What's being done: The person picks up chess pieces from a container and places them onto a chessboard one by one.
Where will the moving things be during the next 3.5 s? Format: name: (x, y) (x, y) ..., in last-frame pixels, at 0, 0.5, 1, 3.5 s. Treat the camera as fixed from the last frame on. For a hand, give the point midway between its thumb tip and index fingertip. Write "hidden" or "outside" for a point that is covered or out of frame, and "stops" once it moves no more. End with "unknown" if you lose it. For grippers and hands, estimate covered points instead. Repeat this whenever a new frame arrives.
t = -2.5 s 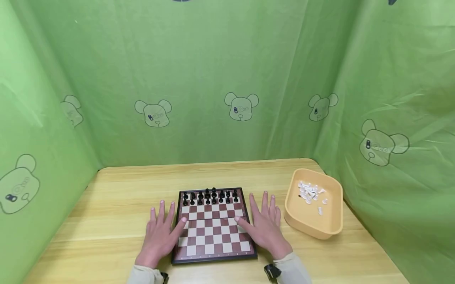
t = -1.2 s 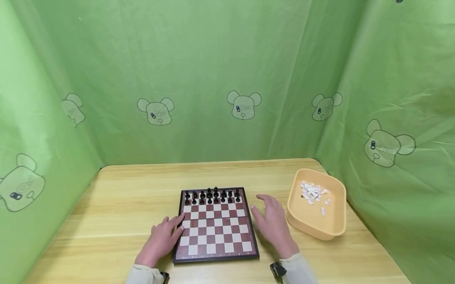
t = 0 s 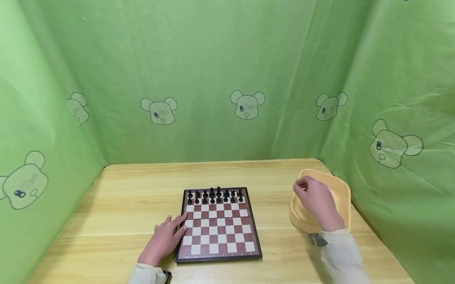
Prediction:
right hand: (306, 183) (318, 187) (320, 193) (309, 176)

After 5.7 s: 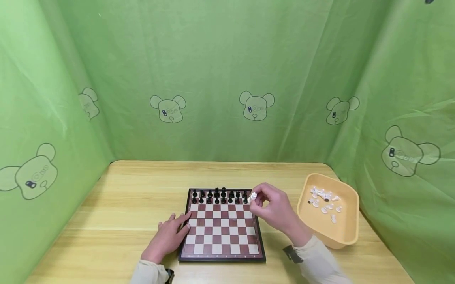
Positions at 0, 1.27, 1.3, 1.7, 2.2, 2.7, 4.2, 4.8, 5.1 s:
white chess queen: (254, 196) (223, 226) (222, 227) (218, 235) (216, 243) stops
right hand: (264, 200) (235, 227) (234, 228) (230, 236) (227, 243) (227, 244) (252, 217) (321, 182) (330, 186)

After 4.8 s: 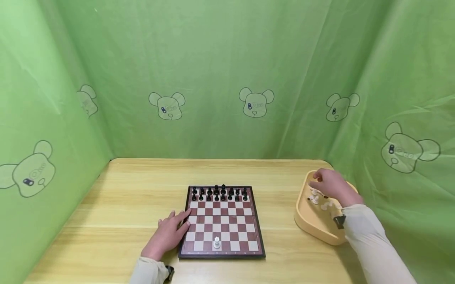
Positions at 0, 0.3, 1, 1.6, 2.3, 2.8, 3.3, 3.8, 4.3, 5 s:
white chess pawn: hidden hidden hidden hidden hidden (323, 188) (323, 179) (310, 167) (299, 159) (277, 176)
right hand: (321, 180) (329, 183) (333, 195) (330, 186) (332, 192) (332, 187) (326, 179) (316, 165) (309, 156) (286, 176)

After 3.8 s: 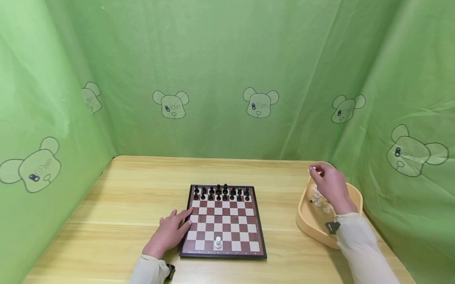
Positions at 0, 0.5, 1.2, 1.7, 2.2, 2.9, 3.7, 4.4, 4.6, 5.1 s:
white chess pawn: (314, 169) (302, 160) (279, 177) (270, 192) (257, 210) (254, 229) (253, 235) stops
right hand: (320, 166) (312, 158) (289, 178) (278, 192) (267, 209) (262, 230) (262, 235) (260, 236) (259, 235) (279, 213)

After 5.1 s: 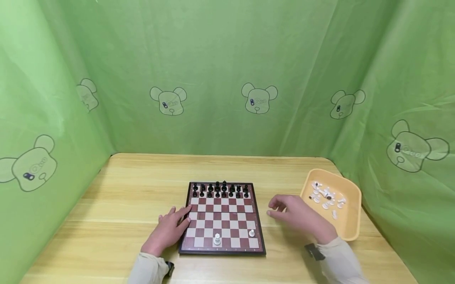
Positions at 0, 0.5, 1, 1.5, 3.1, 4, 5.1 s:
white chess pawn: hidden hidden hidden hidden hidden (327, 176) (304, 162)
right hand: (278, 210) (314, 185) (329, 188) (332, 200) unknown

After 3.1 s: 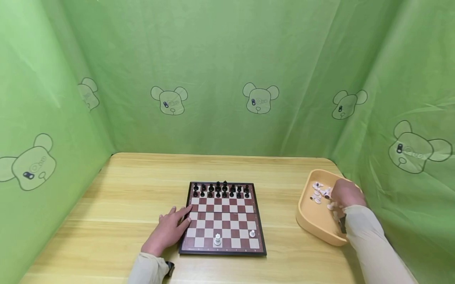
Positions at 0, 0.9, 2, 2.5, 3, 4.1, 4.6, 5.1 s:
white chess pawn: hidden (328, 177) (305, 162) (291, 171) (272, 184) (246, 214) (244, 221) (244, 229)

